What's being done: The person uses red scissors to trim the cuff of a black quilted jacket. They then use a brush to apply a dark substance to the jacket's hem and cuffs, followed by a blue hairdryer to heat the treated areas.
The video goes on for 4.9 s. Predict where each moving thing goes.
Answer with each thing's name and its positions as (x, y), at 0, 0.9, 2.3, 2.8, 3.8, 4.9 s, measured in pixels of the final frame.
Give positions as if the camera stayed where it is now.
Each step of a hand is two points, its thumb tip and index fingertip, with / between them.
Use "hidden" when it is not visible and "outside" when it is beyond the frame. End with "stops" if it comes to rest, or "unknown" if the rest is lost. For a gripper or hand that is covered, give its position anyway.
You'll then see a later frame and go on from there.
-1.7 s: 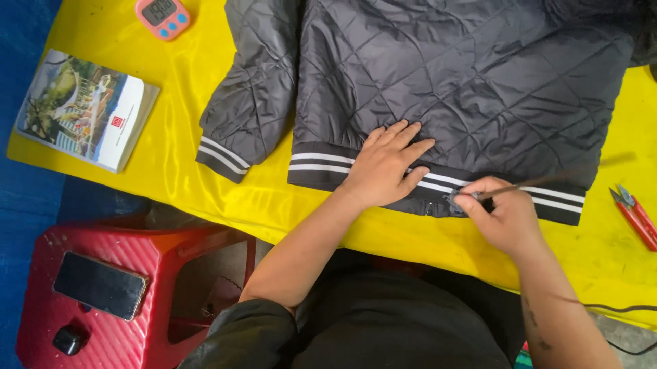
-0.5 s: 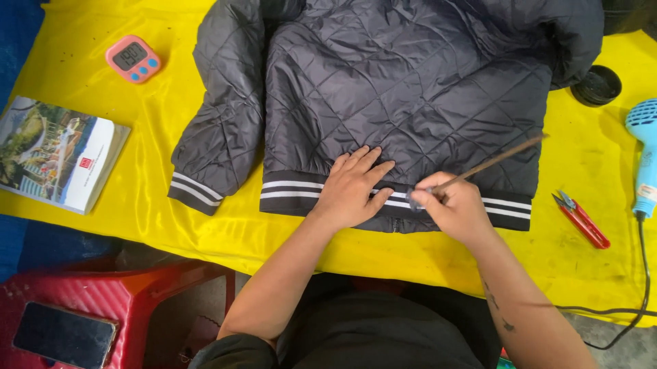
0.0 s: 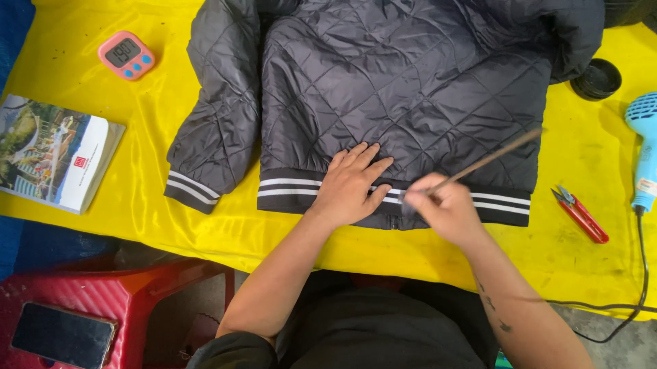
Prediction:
long stick brush with dark tip: (467, 170) (471, 205) (493, 204) (539, 182) (574, 173) (574, 173)
blue hairdryer: (646, 138) (646, 138) (646, 138) (646, 138) (655, 143) (565, 232)
left hand: (388, 187)/(390, 162) (389, 188)/(390, 162) (388, 188)/(390, 161) (390, 186)/(392, 160) (389, 189)/(390, 161) (448, 210)/(451, 172)
right hand: (406, 198)/(405, 196) (415, 218)/(419, 216) (425, 214)/(430, 209) (460, 201)/(463, 199) (622, 168)/(644, 180) (529, 276)/(545, 270)

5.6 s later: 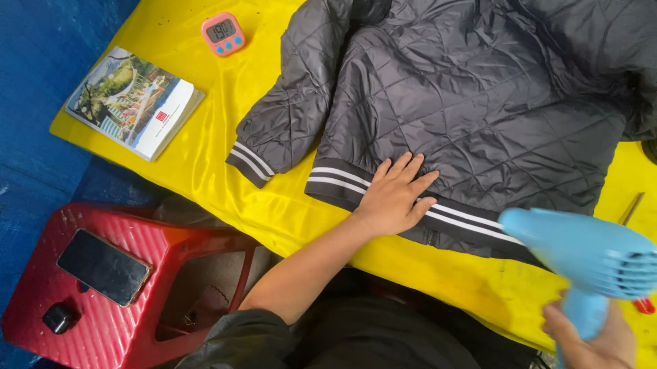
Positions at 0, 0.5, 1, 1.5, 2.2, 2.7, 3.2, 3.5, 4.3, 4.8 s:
blue hairdryer: (588, 266) (597, 270) (535, 247) (481, 246) (473, 235) (575, 266) (564, 257) (561, 254) (512, 242) (600, 260)
left hand: (433, 198)/(437, 170) (422, 198)/(429, 180) (415, 196)/(423, 182) (414, 194)/(422, 179) (405, 182)/(413, 168) (419, 208)/(424, 190) (418, 207)/(422, 189) (398, 175)/(390, 151) (377, 169)/(356, 133) (377, 171)/(361, 135)
right hand: (541, 305)/(562, 301) (547, 305)/(559, 304) (502, 291)/(513, 293) (462, 289)/(476, 291) (455, 281)/(477, 289) (532, 305)/(541, 306) (526, 298)/(534, 301) (522, 299)/(529, 300) (487, 286)/(495, 290) (549, 294)/(555, 289)

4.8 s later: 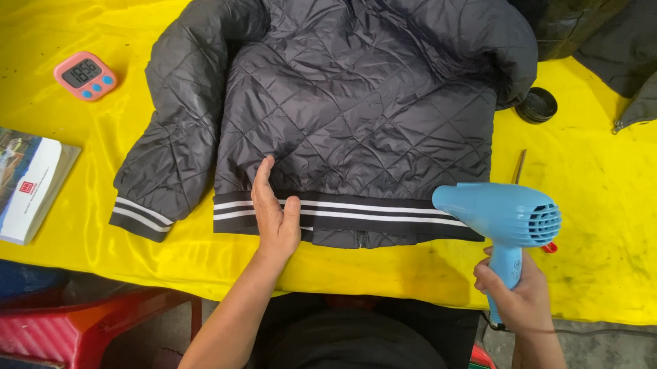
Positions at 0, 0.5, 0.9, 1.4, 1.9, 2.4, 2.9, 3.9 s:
long stick brush with dark tip: (518, 172) (518, 172) (518, 172) (518, 172) (518, 172) (510, 192) (475, 212) (441, 208)
blue hairdryer: (504, 223) (453, 219) (467, 224) (595, 190) (585, 170) (573, 178) stops
left hand: (291, 197)/(268, 162) (285, 198)/(267, 162) (314, 197)/(301, 168) (339, 210)/(334, 190) (409, 219)/(416, 189) (417, 207)/(420, 175) (413, 207)/(417, 175) (412, 206)/(415, 176)
right hand: (475, 264)/(480, 257) (438, 266)/(444, 261) (450, 269)/(455, 264) (548, 226)/(573, 239) (554, 196)/(590, 196) (500, 220)/(516, 216) (486, 222)/(498, 211) (441, 203)/(448, 196)

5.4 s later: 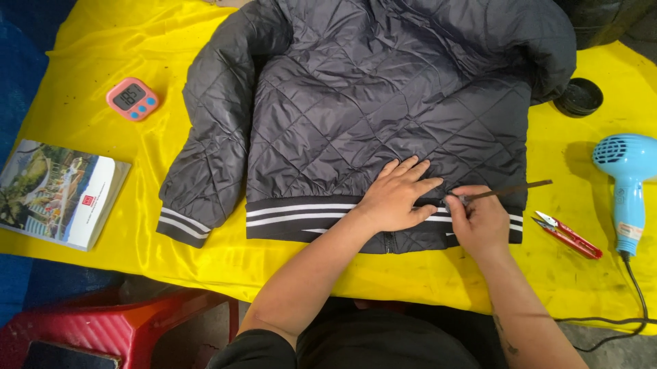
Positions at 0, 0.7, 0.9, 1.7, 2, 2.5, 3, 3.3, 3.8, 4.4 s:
long stick brush with dark tip: (495, 193) (485, 192) (549, 196) (549, 207) (485, 215) (533, 207) (473, 197) (470, 200) (470, 193) (452, 200)
left hand: (434, 210)/(438, 181) (433, 210)/(438, 181) (435, 211)/(442, 180) (420, 203)/(439, 181) (419, 203)/(437, 182) (419, 200)/(438, 179) (421, 191)/(436, 175) (419, 181)/(431, 167) (418, 175)/(427, 161) (410, 159)/(424, 157)
right hand: (450, 199)/(458, 194) (442, 203)/(448, 198) (495, 198)/(500, 197) (498, 212)/(502, 209) (440, 212)/(443, 208) (468, 201)/(474, 194) (427, 231)/(427, 223) (422, 205)/(429, 201) (419, 204)/(427, 200) (401, 213)/(406, 209)

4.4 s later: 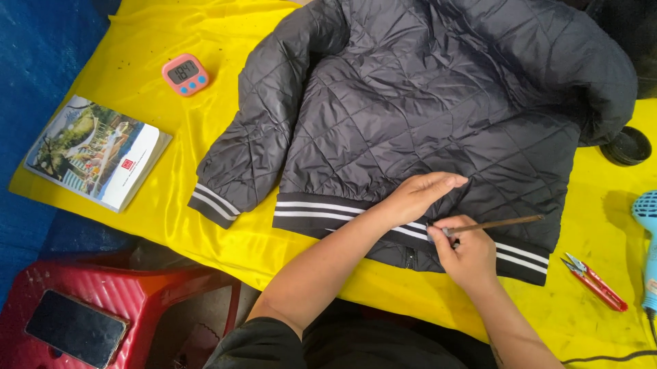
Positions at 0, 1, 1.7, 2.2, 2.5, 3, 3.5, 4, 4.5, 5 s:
long stick brush with dark tip: (485, 225) (481, 215) (598, 189) (571, 199) stops
left hand: (452, 178)/(465, 177) (449, 174)/(463, 176) (453, 215)/(456, 176) (458, 259)/(466, 214) (435, 221)/(429, 182) (408, 195)/(411, 172) stops
right hand: (429, 229)/(435, 226) (426, 221)/(432, 217) (527, 206)/(550, 189) (445, 253)/(463, 210) (451, 260)/(482, 204) (400, 250)/(426, 195) (407, 249)/(442, 197) (417, 265)/(440, 213) (451, 255)/(492, 208) (487, 253)/(540, 221)

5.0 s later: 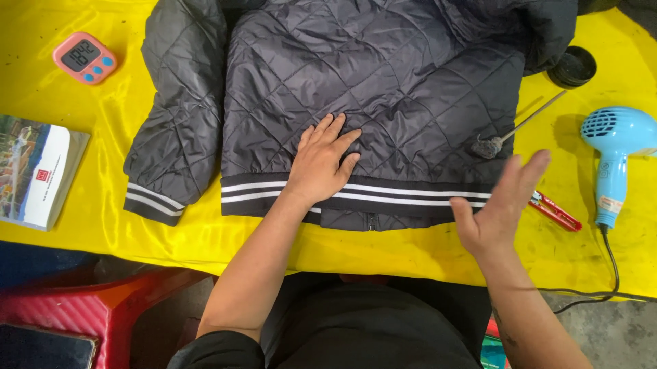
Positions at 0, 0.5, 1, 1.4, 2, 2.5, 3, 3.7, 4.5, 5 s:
long stick brush with dark tip: (515, 129) (515, 129) (515, 129) (515, 129) (515, 129) (515, 129) (515, 129) (515, 129) (544, 109) outside
left hand: (358, 155)/(359, 133) (357, 156)/(360, 134) (357, 155)/(360, 133) (361, 156)/(361, 132) (387, 194)/(379, 150) (410, 236)/(412, 183) (332, 181)/(310, 141) (414, 235)/(419, 187) (425, 215)/(430, 172) (424, 229)/(432, 172)
right hand: (442, 199)/(487, 158) (426, 213)/(451, 165) (431, 219)/(459, 169) (384, 215)/(401, 170) (407, 214)/(425, 174) (409, 210)/(434, 171) (409, 213)/(433, 172) (470, 156)/(512, 120) (521, 148)/(519, 138) (631, 87)/(638, 86)

